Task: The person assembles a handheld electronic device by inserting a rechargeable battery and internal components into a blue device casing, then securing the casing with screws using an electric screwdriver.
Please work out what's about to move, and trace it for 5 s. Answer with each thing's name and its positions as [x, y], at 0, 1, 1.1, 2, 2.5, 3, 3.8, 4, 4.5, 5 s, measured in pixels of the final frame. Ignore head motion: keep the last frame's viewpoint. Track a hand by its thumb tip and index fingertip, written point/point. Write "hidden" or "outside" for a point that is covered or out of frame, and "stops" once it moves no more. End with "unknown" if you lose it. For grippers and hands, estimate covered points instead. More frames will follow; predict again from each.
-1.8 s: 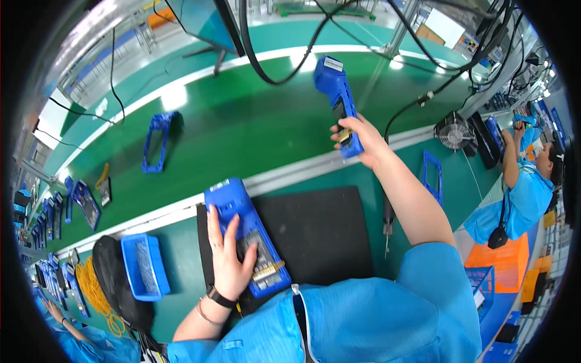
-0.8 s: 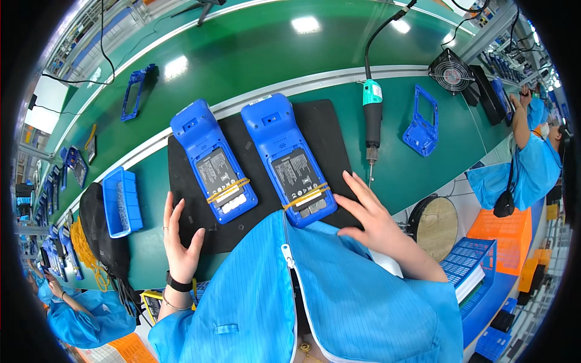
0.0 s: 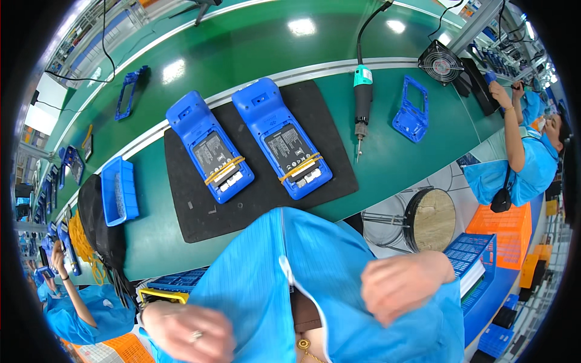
teal and black electric screwdriver: [362, 102] [369, 101] [368, 97] [306, 53] [300, 60] [327, 76] [359, 98] [348, 101] [353, 97] [309, 74]
left hand: outside [311, 209]/[320, 174] [311, 210]/[319, 174] [309, 199]/[318, 176] [307, 200]/[317, 175] [311, 204]/[319, 172] [308, 204]/[318, 169] [307, 203]/[316, 170] [309, 203]/[318, 170] [293, 212]/[292, 176]
right hand: [389, 329]/[380, 322] [363, 107]/[369, 97] [367, 105]/[366, 97] [336, 103]/[343, 75] [327, 115]/[337, 82] [328, 106]/[344, 93] [357, 145]/[373, 119] [342, 163]/[358, 132] [354, 155]/[367, 128] [355, 149]/[372, 107]

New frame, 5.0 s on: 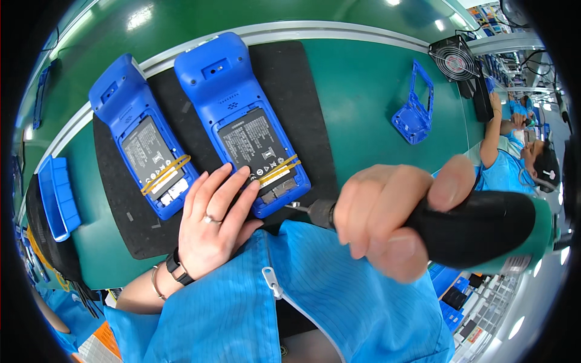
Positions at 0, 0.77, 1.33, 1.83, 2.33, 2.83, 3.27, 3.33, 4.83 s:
teal and black electric screwdriver: [454, 227] [376, 284] [374, 282] [386, 282] [376, 217] [358, 224] [358, 191] [356, 200] [190, 73]
right hand: [378, 234]/[435, 175] [271, 260]/[285, 253] [274, 252]/[281, 262] [302, 287]/[351, 239] [260, 222]/[288, 152] [245, 194]/[251, 132] [235, 186]/[228, 142] [233, 188]/[225, 146] [131, 133]/[113, 71]

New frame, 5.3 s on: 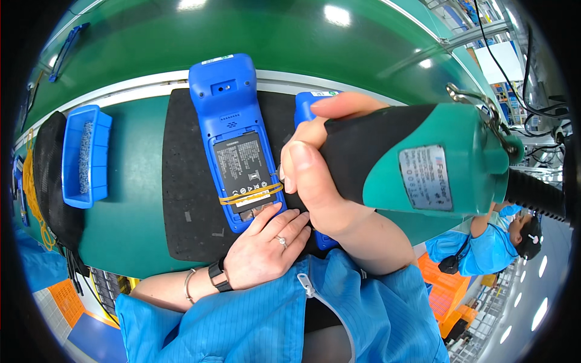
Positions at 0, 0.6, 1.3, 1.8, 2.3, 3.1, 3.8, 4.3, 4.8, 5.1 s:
teal and black electric screwdriver: [395, 159] [398, 179] [445, 197] [428, 231] [414, 234] [410, 241] [438, 231] [334, 212] [289, 186] [277, 197]
left hand: [293, 248]/[306, 229] [290, 251]/[304, 232] [285, 238]/[298, 221] [243, 194]/[261, 174] [245, 198]/[261, 177] [250, 200]/[265, 182] [264, 211]/[278, 192] [281, 240]/[292, 217] [287, 243]/[297, 224] [289, 241]/[299, 222]
right hand: [301, 151]/[316, 104] [290, 155]/[315, 122] [356, 184]/[387, 138] [332, 221]/[366, 174] [324, 219]/[352, 179] [316, 216]/[337, 202] [383, 224]/[421, 177] [246, 186]/[217, 129] [222, 170]/[234, 116] [217, 178]/[226, 121]

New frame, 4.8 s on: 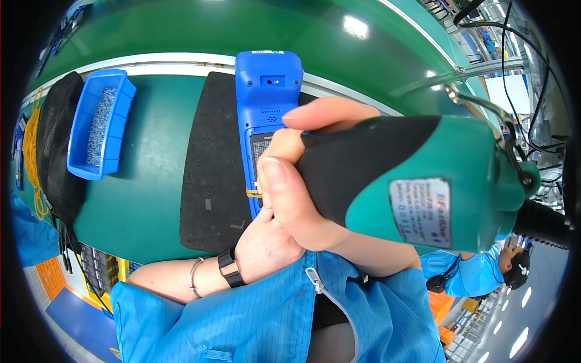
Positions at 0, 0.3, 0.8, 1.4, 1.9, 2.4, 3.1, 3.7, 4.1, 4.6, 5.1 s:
blue handheld terminal body: [267, 123] [267, 123] [267, 123] [267, 123] [267, 123] [267, 123] [267, 123] [244, 132] [256, 126] [234, 141] [253, 146]
teal and black electric screwdriver: [399, 180] [392, 187] [390, 198] [439, 201] [378, 258] [348, 300] [470, 196] [451, 235] stops
black rechargeable battery: [259, 150] [259, 150] [259, 150] [259, 150] [259, 150] [259, 150] [259, 150] [252, 149] [269, 143] [252, 161] [262, 175]
yellow rubber band: [254, 193] [254, 193] [254, 193] [254, 193] [254, 193] [254, 193] [254, 193] [257, 214] [258, 226] [221, 284] [226, 273]
left hand: [299, 242]/[310, 225] [300, 240]/[312, 223] [314, 230]/[320, 212] [301, 236]/[315, 220] [259, 218]/[266, 200] [288, 244]/[298, 232] [307, 243]/[321, 231] [211, 179]/[221, 156] [200, 126]/[167, 80] [206, 114]/[269, 105] [237, 137]/[292, 138]
right hand: [275, 161]/[296, 111] [269, 168]/[288, 114] [254, 166]/[274, 127] [291, 166]/[321, 123] [283, 244]/[306, 197] [258, 258]/[278, 243] [452, 180]/[464, 166] [243, 230]/[249, 173] [262, 217]/[257, 165] [267, 266]/[266, 235] [272, 244]/[271, 241]

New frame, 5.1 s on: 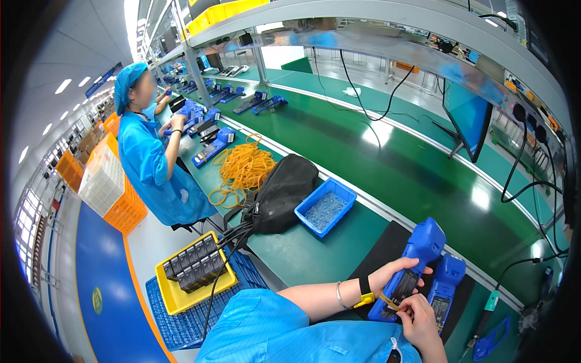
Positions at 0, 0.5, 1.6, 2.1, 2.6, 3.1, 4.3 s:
blue handheld terminal body: [407, 270] [387, 237] [386, 242] [398, 260] [396, 296] [396, 303] [441, 233]
black rechargeable battery: [403, 287] [397, 256] [392, 261] [402, 280] [412, 304] [411, 310] [424, 259]
yellow rubber band: [390, 302] [395, 292] [458, 222] [438, 194] stops
left hand: [414, 258]/[429, 268] [383, 226]/[404, 216] [369, 219]/[395, 214] [396, 246]/[410, 230] [365, 272]/[379, 263] [364, 289]/[378, 280] [436, 205]/[439, 185]
right hand: [399, 314]/[404, 308] [400, 326]/[404, 322] [461, 227]/[463, 224] [413, 294]/[409, 281] [435, 298]/[438, 290] [437, 301]/[437, 295] [429, 235]/[464, 196]

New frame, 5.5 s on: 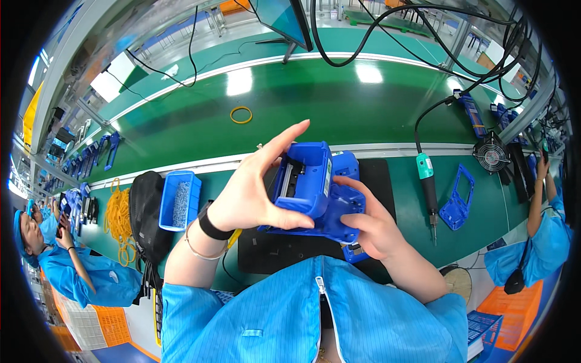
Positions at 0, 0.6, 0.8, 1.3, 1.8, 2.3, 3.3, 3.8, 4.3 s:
blue handheld terminal body: [301, 186] [261, 178] [225, 164] [236, 111] [276, 103] stops
blue casing front frame: [334, 218] [318, 220] [336, 206] [344, 229] [360, 226] [355, 100] [323, 88] stops
black rechargeable battery: hidden [288, 180] [288, 180] [288, 180] [288, 180] [291, 174] [288, 163] [230, 128] [228, 142]
left hand: [310, 226]/[301, 123] [241, 163]/[269, 113] [169, 131]/[222, 106] [182, 83]/[214, 77] [247, 90]/[237, 89] [290, 204]/[285, 168] [277, 180]/[268, 144] [234, 140]/[221, 121] [263, 256]/[265, 245]
right hand: [344, 219]/[339, 178] [342, 193]/[331, 180] [367, 187]/[357, 173] [380, 202]/[375, 194] [396, 191]/[374, 174] [381, 64]/[370, 67] [367, 346]/outside [366, 341]/[360, 362] [319, 273]/[306, 272]

